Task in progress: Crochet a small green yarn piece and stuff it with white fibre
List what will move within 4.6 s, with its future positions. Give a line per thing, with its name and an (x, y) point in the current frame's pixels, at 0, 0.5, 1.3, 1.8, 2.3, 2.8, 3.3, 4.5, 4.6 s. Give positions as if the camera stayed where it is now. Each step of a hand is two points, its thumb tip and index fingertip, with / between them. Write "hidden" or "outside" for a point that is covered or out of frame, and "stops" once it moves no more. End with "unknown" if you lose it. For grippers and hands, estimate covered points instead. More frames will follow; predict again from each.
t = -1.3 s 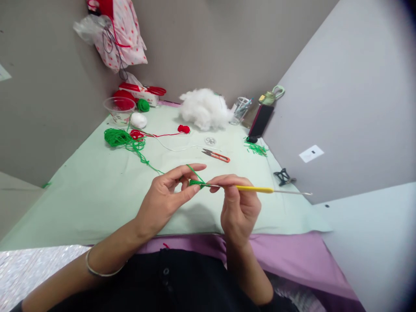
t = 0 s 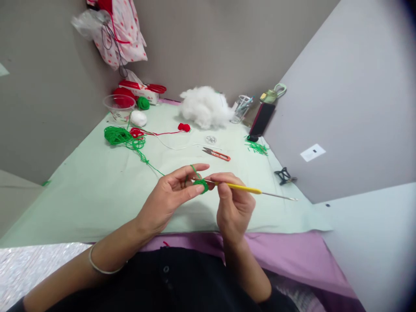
yellow-handled crochet hook: (242, 188) (241, 181) (240, 181) (239, 181) (241, 181) (245, 178) (239, 201) (243, 177) (242, 176)
right hand: (216, 183)/(207, 179) (224, 179)/(215, 178) (226, 179)/(218, 177) (226, 178)/(218, 179) (226, 178)/(217, 177) (232, 177)/(221, 179) (217, 188)/(209, 182) (230, 174)/(220, 177) (231, 174)/(220, 178)

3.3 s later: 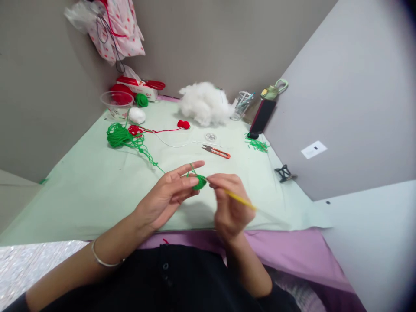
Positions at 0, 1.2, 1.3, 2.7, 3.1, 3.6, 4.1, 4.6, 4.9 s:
yellow-handled crochet hook: (238, 198) (242, 174) (242, 173) (242, 176) (238, 186) (243, 173) (247, 192) (243, 184) (215, 219)
left hand: (202, 177)/(204, 161) (202, 184)/(207, 167) (204, 185)/(207, 168) (204, 185)/(211, 167) (206, 184)/(210, 166) (203, 185)/(208, 167) (201, 183)/(204, 169) (201, 183)/(203, 168) (204, 183)/(204, 164)
right hand: (216, 185)/(207, 180) (229, 171)/(219, 174) (230, 171)/(219, 175) (228, 175)/(220, 177) (221, 179)/(212, 178) (232, 172)/(222, 176) (225, 186)/(213, 181) (224, 180)/(213, 178) (204, 193)/(197, 187)

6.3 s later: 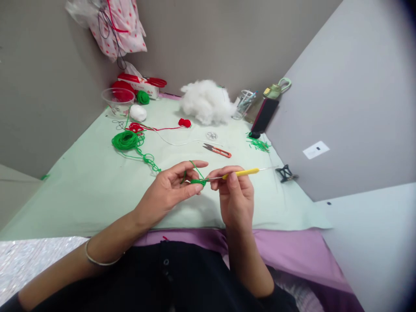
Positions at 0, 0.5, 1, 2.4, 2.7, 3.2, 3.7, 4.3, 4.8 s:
yellow-handled crochet hook: (242, 173) (246, 180) (222, 223) (240, 185) (243, 178) (246, 197) (247, 184) (251, 188) (244, 183)
loose ball of green yarn: (124, 141) (124, 141) (124, 141) (124, 141) (124, 141) (124, 141) (133, 150) stops
right hand: (230, 171)/(220, 175) (227, 179)/(216, 179) (205, 191)/(197, 186) (223, 180)/(213, 177) (230, 176)/(219, 177) (221, 189)/(210, 184) (226, 181)/(215, 179) (229, 184)/(220, 182) (226, 180)/(216, 181)

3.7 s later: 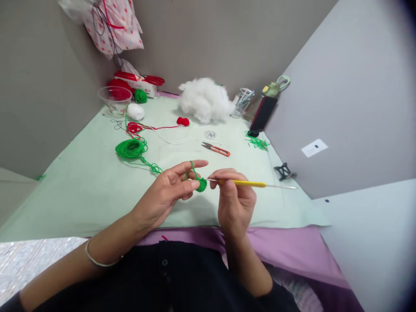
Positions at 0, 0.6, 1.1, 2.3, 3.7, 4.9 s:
yellow-handled crochet hook: (246, 183) (249, 187) (243, 181) (237, 182) (213, 224) (241, 184)
left hand: (203, 180)/(207, 162) (201, 186)/(204, 165) (201, 183)/(207, 164) (206, 187)/(207, 162) (202, 181)/(204, 161) (206, 187)/(212, 167)
right hand: (225, 180)/(214, 178) (228, 183)/(218, 181) (225, 179)/(215, 180) (218, 179)/(210, 177) (203, 193)/(194, 186) (221, 180)/(214, 177)

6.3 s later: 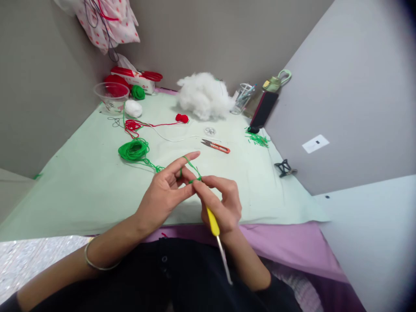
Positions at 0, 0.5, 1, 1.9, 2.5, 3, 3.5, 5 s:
yellow-handled crochet hook: (213, 221) (238, 185) (245, 187) (241, 173) (228, 219) (253, 185) (246, 173) (251, 182)
small green crochet piece: (197, 180) (198, 185) (193, 182) (196, 184) (193, 180) (196, 184) (196, 190) (197, 182)
loose ball of green yarn: (133, 151) (138, 154) (139, 154) (139, 154) (139, 154) (139, 154) (144, 159) (148, 166)
left hand: (204, 183)/(201, 155) (204, 183)/(205, 159) (196, 178)/(206, 167) (203, 185)/(204, 161) (196, 183)/(206, 165) (198, 177)/(204, 161) (200, 186)/(215, 167) (202, 178)/(207, 163)
right hand: (202, 192)/(195, 184) (217, 178)/(207, 175) (224, 179)/(215, 176) (227, 173)/(217, 175) (204, 194)/(195, 189) (230, 182)/(220, 179) (233, 171)/(223, 175) (230, 179)/(219, 177)

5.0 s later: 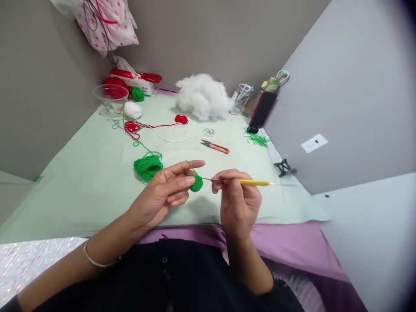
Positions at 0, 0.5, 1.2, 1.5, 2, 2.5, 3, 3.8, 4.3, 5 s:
yellow-handled crochet hook: (249, 182) (217, 215) (238, 183) (239, 175) (216, 222) (236, 188) (233, 182) (244, 180) (214, 222) (239, 183)
left hand: (201, 179)/(206, 164) (204, 180)/(208, 163) (204, 184)/(200, 153) (204, 183)/(200, 152) (203, 183)/(196, 153) (205, 182)/(205, 157) (203, 181)/(207, 164) (200, 185)/(205, 164) (201, 183)/(205, 162) (205, 186)/(208, 163)
right hand: (228, 180)/(217, 177) (203, 190)/(198, 181) (217, 179)/(210, 176) (226, 173)/(217, 175) (203, 193)/(196, 186) (211, 182)/(203, 177) (218, 177)/(208, 176) (223, 179)/(213, 178) (202, 193)/(192, 187) (219, 181)/(211, 179)

